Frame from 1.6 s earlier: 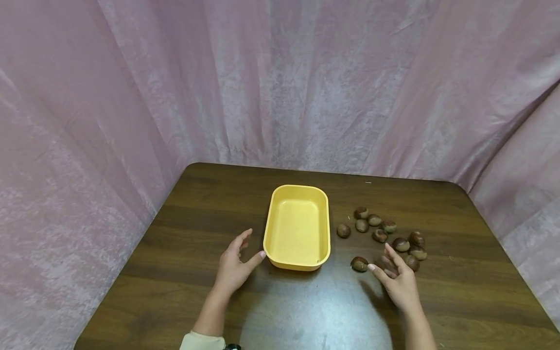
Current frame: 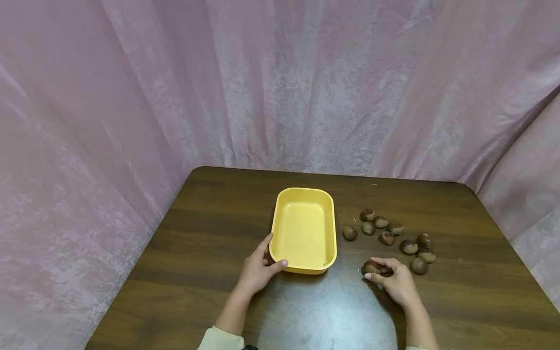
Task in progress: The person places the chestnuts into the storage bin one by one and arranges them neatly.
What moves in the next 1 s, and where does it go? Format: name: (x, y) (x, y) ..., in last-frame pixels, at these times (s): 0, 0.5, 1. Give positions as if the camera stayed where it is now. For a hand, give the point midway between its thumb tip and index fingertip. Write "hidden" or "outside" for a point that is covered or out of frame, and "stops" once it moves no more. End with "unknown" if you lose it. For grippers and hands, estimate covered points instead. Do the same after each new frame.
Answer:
brown chestnut: (371, 268) (368, 258) (357, 239)
right hand: (364, 265) (361, 255) (348, 238)

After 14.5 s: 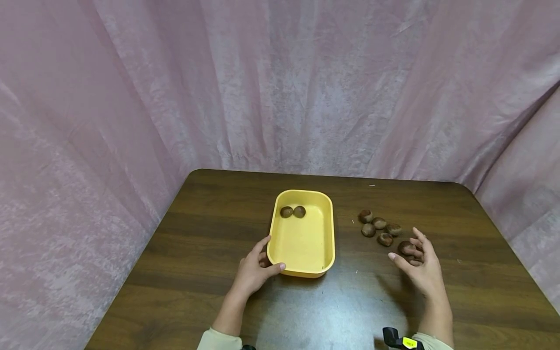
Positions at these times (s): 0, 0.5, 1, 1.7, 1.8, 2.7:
brown chestnut: (418, 267) (418, 267) (418, 267) (415, 266) (417, 264) (384, 237)
right hand: (399, 240) (418, 245) (424, 257) (413, 264) (413, 262) (382, 234)

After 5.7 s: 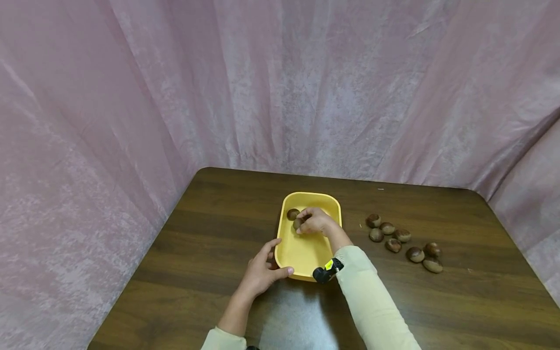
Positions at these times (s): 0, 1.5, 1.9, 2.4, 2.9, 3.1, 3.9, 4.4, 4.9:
right hand: (295, 225) (323, 230) (338, 240) (363, 245) (380, 251) (387, 252) (411, 259) (432, 262) (440, 259)

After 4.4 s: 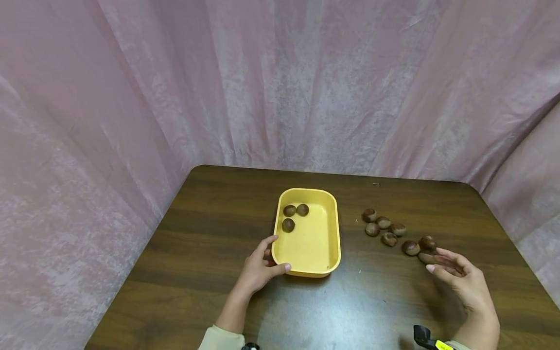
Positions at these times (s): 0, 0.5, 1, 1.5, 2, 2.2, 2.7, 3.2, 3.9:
brown chestnut: (427, 258) (427, 258) (427, 258) (429, 257) (430, 261) (431, 258) (409, 245) (380, 226) (347, 212)
right hand: (427, 255) (435, 252) (434, 248) (426, 253) (425, 255) (425, 253) (402, 239) (373, 224) (339, 211)

